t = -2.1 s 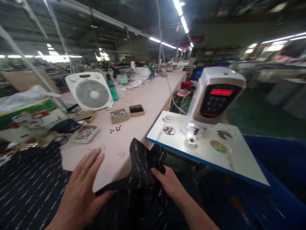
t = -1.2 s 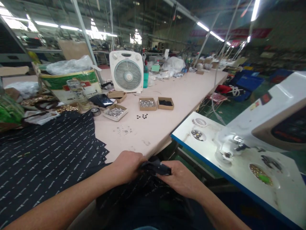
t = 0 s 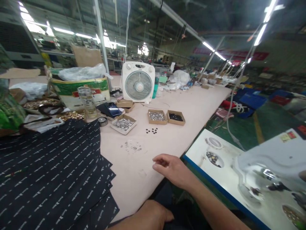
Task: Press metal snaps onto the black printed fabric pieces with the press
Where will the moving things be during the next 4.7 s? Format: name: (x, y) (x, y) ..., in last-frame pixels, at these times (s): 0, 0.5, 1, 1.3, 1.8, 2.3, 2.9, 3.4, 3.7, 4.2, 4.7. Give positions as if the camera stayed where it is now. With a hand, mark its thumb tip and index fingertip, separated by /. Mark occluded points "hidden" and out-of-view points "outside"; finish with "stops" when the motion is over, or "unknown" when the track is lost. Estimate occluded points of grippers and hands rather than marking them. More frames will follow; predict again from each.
black printed fabric piece: (179, 218) (176, 215) (173, 211) outside outside outside outside outside outside outside outside
small dark metal snap: hidden (148, 132) (149, 135) (170, 192) outside outside outside outside outside outside hidden
right hand: (155, 166)/(153, 163) (149, 134)/(148, 133) (150, 135)/(149, 137) (168, 195)/(170, 193) outside outside outside outside outside outside outside

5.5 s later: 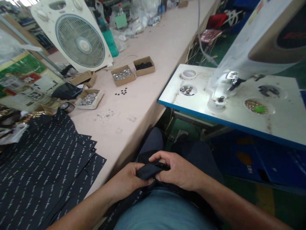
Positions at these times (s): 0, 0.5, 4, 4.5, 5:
black printed fabric piece: (149, 176) (151, 174) hidden hidden (217, 136)
left hand: (155, 182)/(152, 182) (152, 175)/(154, 178) unknown
right hand: (157, 177)/(149, 164) (156, 173)/(151, 164) (240, 89)/(245, 89) (243, 87)/(244, 89) (221, 149)/(222, 116)

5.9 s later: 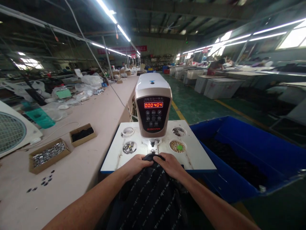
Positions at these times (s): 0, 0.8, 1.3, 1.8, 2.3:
black printed fabric piece: (151, 195) (152, 182) stops
left hand: (155, 163)/(155, 164) (153, 151)/(153, 152) (149, 148)/(146, 152) stops
right hand: (154, 156)/(156, 163) (154, 145)/(156, 151) (157, 144)/(158, 146) stops

